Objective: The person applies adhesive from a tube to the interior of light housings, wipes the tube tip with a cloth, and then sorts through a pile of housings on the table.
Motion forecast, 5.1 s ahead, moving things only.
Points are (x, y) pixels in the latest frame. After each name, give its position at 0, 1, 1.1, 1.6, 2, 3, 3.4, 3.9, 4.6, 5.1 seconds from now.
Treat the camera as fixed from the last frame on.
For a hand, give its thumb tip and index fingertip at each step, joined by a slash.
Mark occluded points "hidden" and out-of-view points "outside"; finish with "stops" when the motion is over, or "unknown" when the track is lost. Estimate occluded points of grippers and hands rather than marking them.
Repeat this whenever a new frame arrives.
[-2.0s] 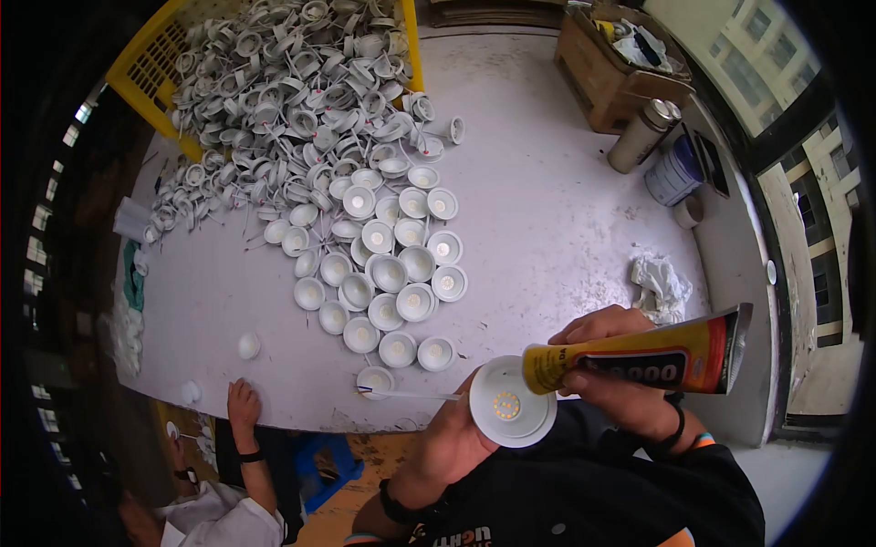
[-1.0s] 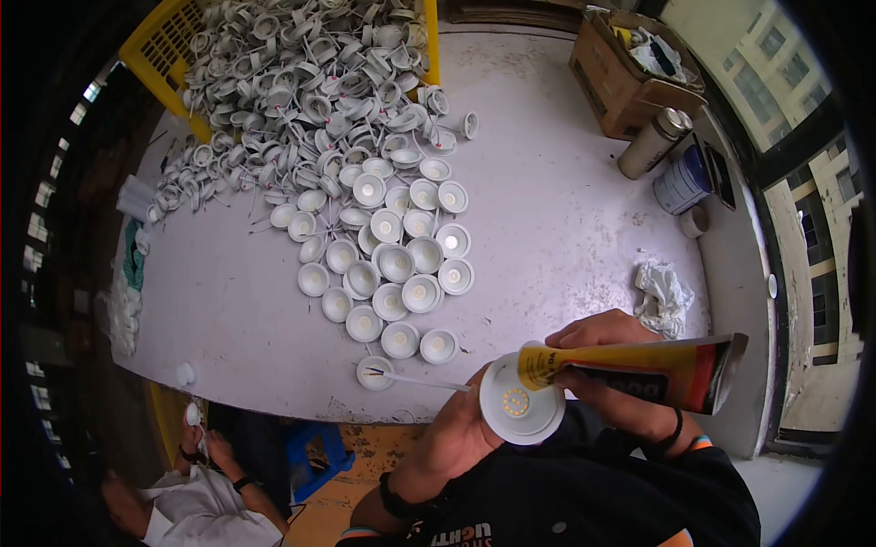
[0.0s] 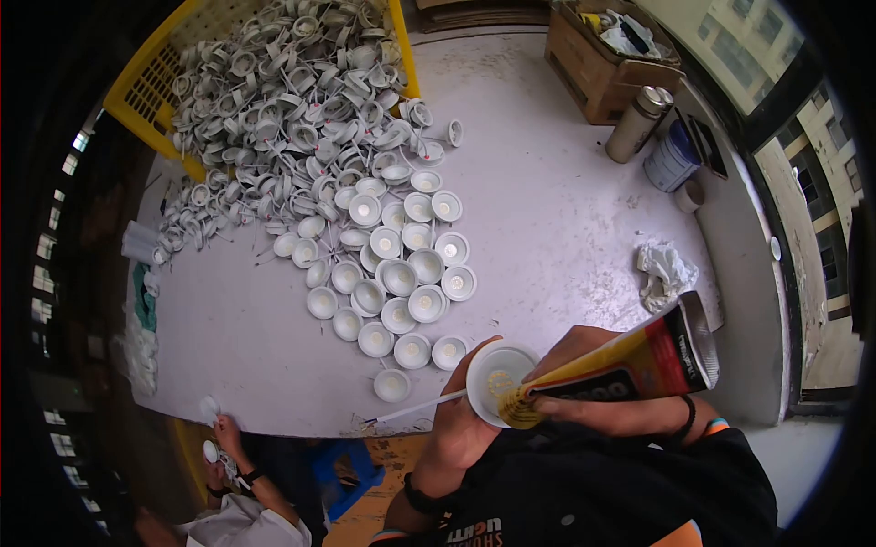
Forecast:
yellow E-8000 adhesive tube: (616, 368) (591, 305) (586, 300) (583, 290) (606, 298) (629, 342) (620, 358) (618, 367) (627, 370) (588, 361)
white round light housing: (505, 384) (339, 368) (320, 369) (285, 354) (285, 354) (285, 354) hidden hidden hidden hidden
white round light housing: (391, 386) (391, 386) (391, 386) (391, 386) (399, 399) (498, 400) (488, 409) (485, 410) (489, 392) (499, 389)
left hand: (469, 397)/(491, 344) (316, 376)/(341, 353) (298, 375)/(319, 358) (341, 376)/(344, 378) (396, 397)/(399, 396) (448, 391)/(513, 363) (460, 391)/(520, 362) (463, 393)/(521, 367) (443, 397)/(477, 354) (450, 390)/(483, 347)
right hand: (540, 409)/(534, 378) (571, 321)/(555, 307) (564, 319)/(550, 307) (563, 305)/(550, 298) (587, 315)/(573, 305) (567, 369)/(571, 321) (550, 380)/(563, 335) (551, 381)/(554, 349) (554, 406)/(551, 382) (521, 374)/(519, 343)

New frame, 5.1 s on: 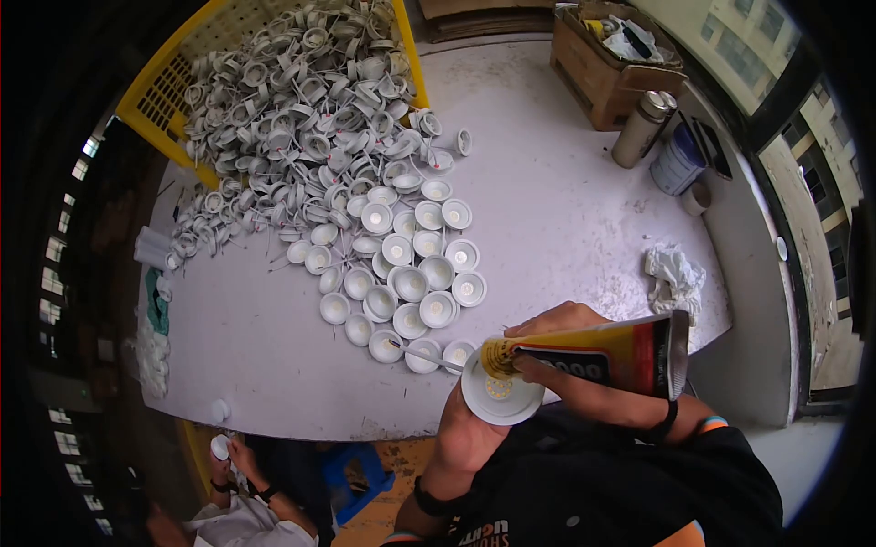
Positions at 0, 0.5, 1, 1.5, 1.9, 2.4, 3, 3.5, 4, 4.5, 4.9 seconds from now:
yellow E-8000 adhesive tube: (589, 357) (603, 307) (589, 299) (605, 304) (621, 310) (648, 336) (632, 353) (624, 358) (633, 378) (599, 359) (611, 316)
white round light housing: (502, 384) (345, 375) (282, 357) (282, 357) (282, 357) hidden hidden hidden hidden hidden hidden
white round light housing: (386, 346) (386, 346) (386, 346) (389, 373) (411, 398) (512, 395) (524, 399) (520, 401) (498, 395) (512, 391) (415, 382)
left hand: (457, 388)/(490, 348) (326, 381)/(349, 365) (356, 358)/(362, 360) (385, 373)/(386, 373) (410, 403)/(423, 378) (458, 384)/(512, 353) (476, 388)/(534, 365) (474, 390)/(532, 366) (451, 392)/(496, 357) (462, 388)/(505, 351) (385, 384)/(421, 355)
right hand: (524, 371)/(522, 340) (566, 332)/(567, 307) (553, 326)/(554, 306) (571, 329)/(569, 309) (583, 339)/(580, 314) (589, 365)/(594, 326) (564, 377)/(576, 338) (562, 376)/(559, 342) (573, 393)/(564, 364) (525, 393)/(519, 354) (562, 340)/(570, 310)

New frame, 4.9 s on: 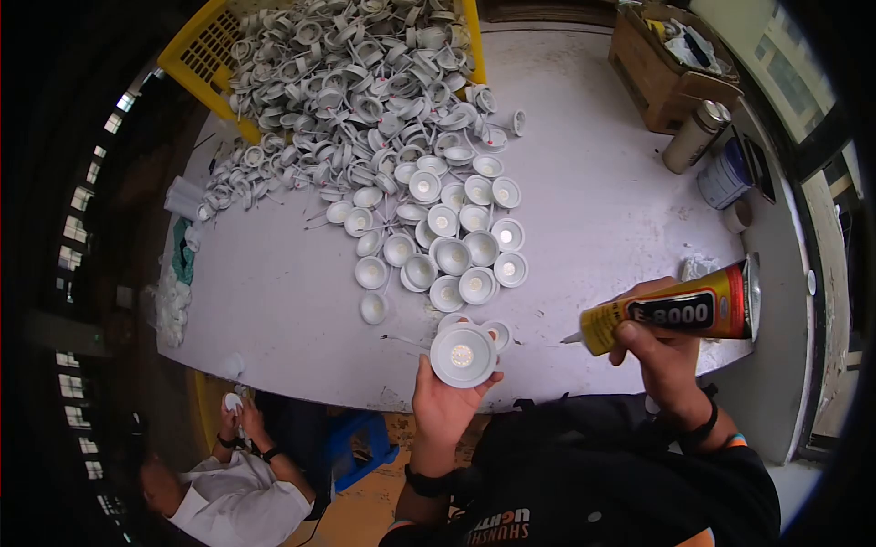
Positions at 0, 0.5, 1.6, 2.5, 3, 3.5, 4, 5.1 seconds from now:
yellow E-8000 adhesive tube: (668, 312) (652, 295) (657, 296) (683, 298) (694, 313) (680, 311) (700, 312) (676, 342)
white round light housing: (463, 356) (326, 339) (291, 328) hidden hidden hidden hidden hidden
white round light housing: (374, 308) (374, 308) (402, 328) (453, 367) (611, 365) (621, 363) (593, 352) (558, 368)
left hand: (424, 354)/(463, 329) (312, 341)/(329, 334) (408, 304)/(396, 317) (423, 345)/(436, 342) (491, 335)/(529, 311) (516, 346)/(557, 315) (509, 340)/(549, 307) (513, 365)/(565, 329)
right hand: (620, 329)/(629, 301) (614, 313)/(620, 292) (621, 314)/(624, 292) (646, 321)/(645, 294) (652, 337)/(651, 309) (645, 338)/(637, 313) (649, 334)/(657, 299) (606, 349)/(623, 316)

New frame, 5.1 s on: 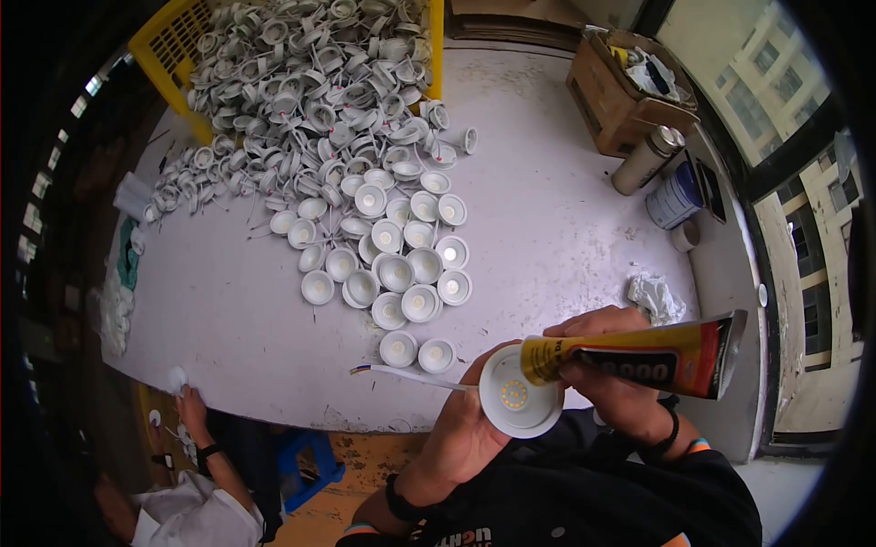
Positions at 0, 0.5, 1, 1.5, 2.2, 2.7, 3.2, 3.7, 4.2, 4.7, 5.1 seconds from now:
yellow E-8000 adhesive tube: (634, 358) (631, 367) (643, 391) (630, 366) (617, 312) (606, 307) (614, 301) (637, 322) (649, 363) (634, 370) (632, 380)
white round light housing: (521, 391) (522, 391) (506, 388) (513, 381) (362, 366) (283, 356) (276, 349) hidden hidden hidden hidden
white round light housing: (398, 349) (398, 349) (398, 349) (398, 349) (398, 349) (398, 349) (399, 350) (413, 388) (520, 398) (521, 403) (521, 407)
left hand: (465, 386)/(516, 348) (467, 388)/(517, 350) (452, 392)/(490, 345) (459, 384)/(499, 341) (328, 363)/(357, 347) (272, 361)/(284, 362) (398, 348)/(383, 344) (408, 388)/(421, 364) (468, 388)/(520, 365) unknown
right hand: (562, 368)/(578, 335) (561, 382)/(568, 344) (577, 386)/(580, 353) (556, 410)/(553, 368) (576, 334)/(580, 309) (565, 331)/(569, 308) (581, 323)/(580, 302) (595, 344)/(597, 319) (582, 382)/(598, 339) (562, 386)/(581, 349) (562, 392)/(567, 357)

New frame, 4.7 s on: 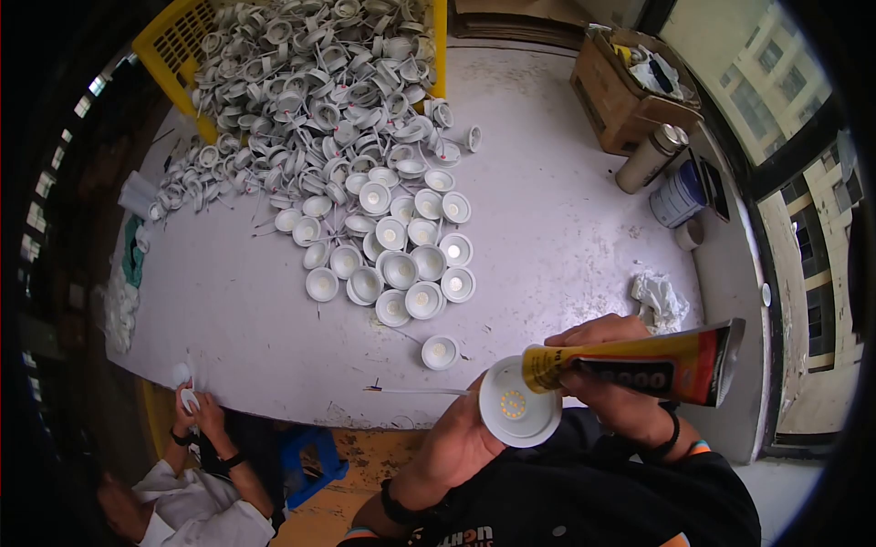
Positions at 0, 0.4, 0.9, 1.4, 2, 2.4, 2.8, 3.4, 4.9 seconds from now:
yellow E-8000 adhesive tube: (634, 365) (632, 375) (636, 398) (607, 363) (608, 315) (601, 291) (587, 275) (614, 299) (633, 357)
white round light housing: (522, 397) (520, 401) (500, 392) (507, 389) (312, 353) (275, 331) (275, 331) hidden hidden
white round light housing: (322, 284) (322, 284) (322, 284) (322, 284) (322, 284) (322, 284) (322, 283) (371, 352) (524, 391)
right hand: (561, 380)/(581, 344) (562, 386)/(566, 351) (577, 402)/(580, 367) (534, 387)/(535, 350) (566, 333)/(575, 309) (561, 307)/(567, 289) (548, 292)/(555, 276) (576, 319)/(581, 299) (566, 372)/(581, 336)

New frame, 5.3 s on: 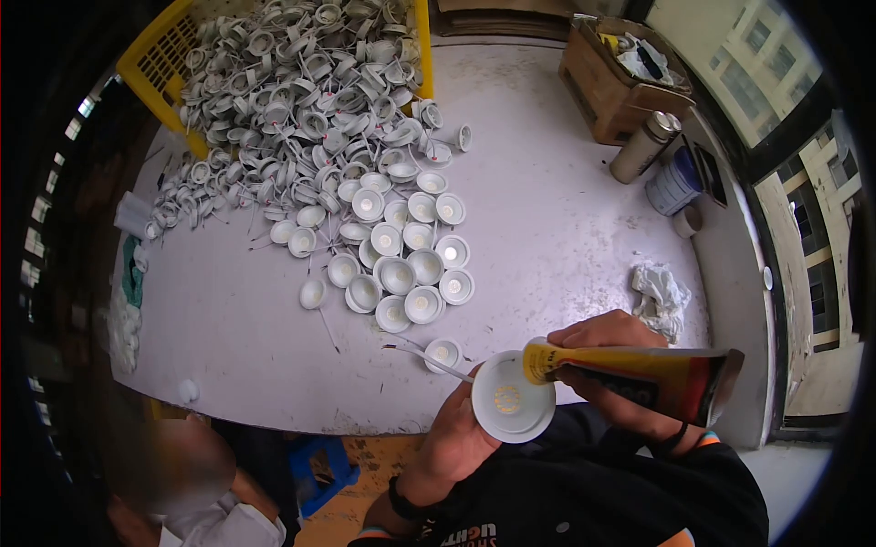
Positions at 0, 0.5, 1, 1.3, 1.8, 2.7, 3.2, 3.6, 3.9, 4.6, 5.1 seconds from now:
yellow E-8000 adhesive tube: (637, 376) (640, 386) (607, 366) (610, 332) (607, 305) (604, 279) (637, 327) (644, 356) (634, 362) (635, 379) (640, 389)
white round light housing: (513, 397) (501, 390) (519, 387) (476, 383) (295, 359) (247, 344) hidden hidden hidden hidden hidden
white round light housing: (312, 293) (312, 293) (312, 293) (312, 293) (312, 293) (314, 309) (443, 371) (522, 393) (519, 399) (516, 404) (504, 391)
left hand: (466, 399)/(507, 360) (445, 391)/(486, 356) (464, 388)/(504, 351) (427, 375)/(468, 344) (279, 363)/(296, 357) (322, 316)/(327, 319) (400, 368)/(442, 335) (471, 383)/(519, 357) (468, 389)/(516, 361) (466, 394)/(516, 367) (446, 387)/(490, 354)
right hand: (565, 384)/(573, 343) (574, 415)/(571, 383) (538, 386)/(538, 351) (549, 358)/(557, 326) (567, 323)/(577, 301) (567, 293)/(573, 277) (586, 351)/(591, 321) (575, 378)/(589, 334) (563, 380)/(581, 344) (564, 387)/(573, 355) (568, 416)/(567, 391)

